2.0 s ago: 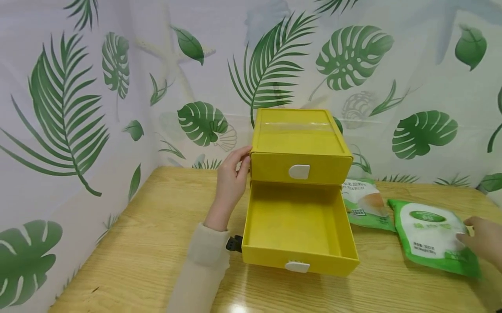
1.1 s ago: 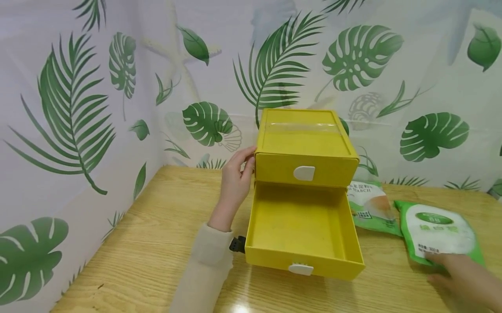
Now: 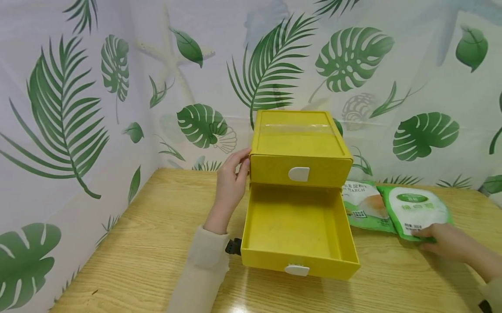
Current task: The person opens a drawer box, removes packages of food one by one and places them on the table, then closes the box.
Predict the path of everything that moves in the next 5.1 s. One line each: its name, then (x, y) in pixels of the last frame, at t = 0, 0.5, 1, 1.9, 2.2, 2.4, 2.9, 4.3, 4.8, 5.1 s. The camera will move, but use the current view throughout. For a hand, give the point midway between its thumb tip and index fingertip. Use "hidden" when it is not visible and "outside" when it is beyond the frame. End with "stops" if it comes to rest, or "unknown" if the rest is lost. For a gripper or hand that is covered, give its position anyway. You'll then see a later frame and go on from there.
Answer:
right hand: (408, 237) (408, 231) (407, 228) (382, 199) (371, 192) (369, 190) (368, 190) (302, 286) (304, 278) (303, 274)

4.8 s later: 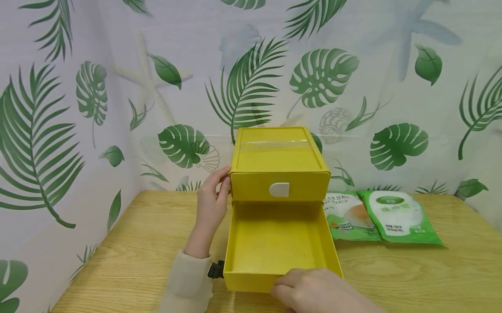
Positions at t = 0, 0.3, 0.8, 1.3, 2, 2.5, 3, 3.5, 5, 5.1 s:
yellow drawer with white tab handle: (282, 250) (282, 249) (281, 246) (281, 237) (282, 231) (281, 227) (280, 224) (281, 224) (279, 219) (279, 219)
right hand: (284, 295) (284, 291) (281, 282) (281, 261) (280, 244) (279, 237) (278, 234) (279, 232) (279, 224) (279, 224)

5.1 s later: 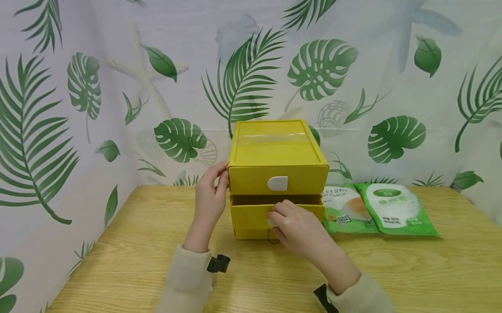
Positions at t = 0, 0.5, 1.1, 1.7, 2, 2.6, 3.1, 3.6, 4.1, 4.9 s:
right hand: (277, 218) (276, 216) (277, 214) (278, 212) (276, 212) (277, 221) (278, 231) (281, 238) (281, 238) (284, 242)

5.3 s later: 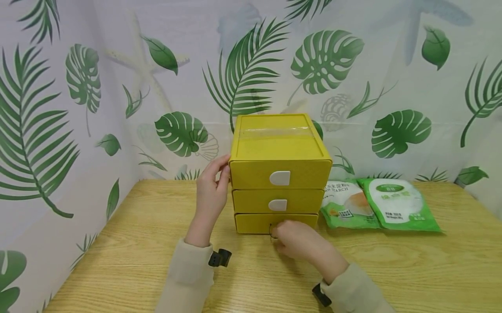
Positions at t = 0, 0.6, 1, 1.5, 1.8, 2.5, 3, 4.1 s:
yellow drawer with black loop handle: (277, 223) (277, 224) (277, 225) (277, 228) (277, 230) (278, 235) (279, 239) (281, 246)
right hand: (285, 237) (286, 232) (285, 232) (287, 236) (287, 240) (289, 249) (291, 257) (290, 270)

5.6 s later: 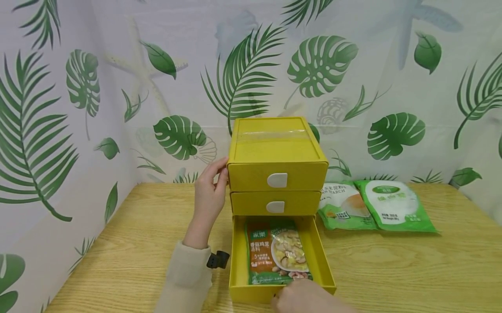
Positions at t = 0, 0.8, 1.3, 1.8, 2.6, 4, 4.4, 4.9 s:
right hand: (283, 308) outside outside (294, 289) (288, 255) (295, 255) (299, 263) (297, 267)

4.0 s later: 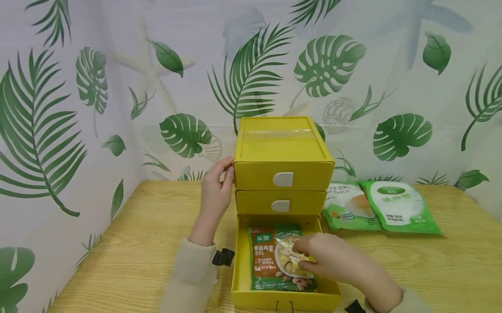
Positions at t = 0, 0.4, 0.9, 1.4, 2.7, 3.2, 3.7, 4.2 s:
green and orange soup mix packet: (282, 257) (282, 257) (280, 258) (267, 256) (266, 253) (265, 251) (265, 252) (274, 252)
right hand: (300, 254) (304, 262) (301, 266) (294, 266) (294, 239) (292, 233) (287, 238) (300, 234)

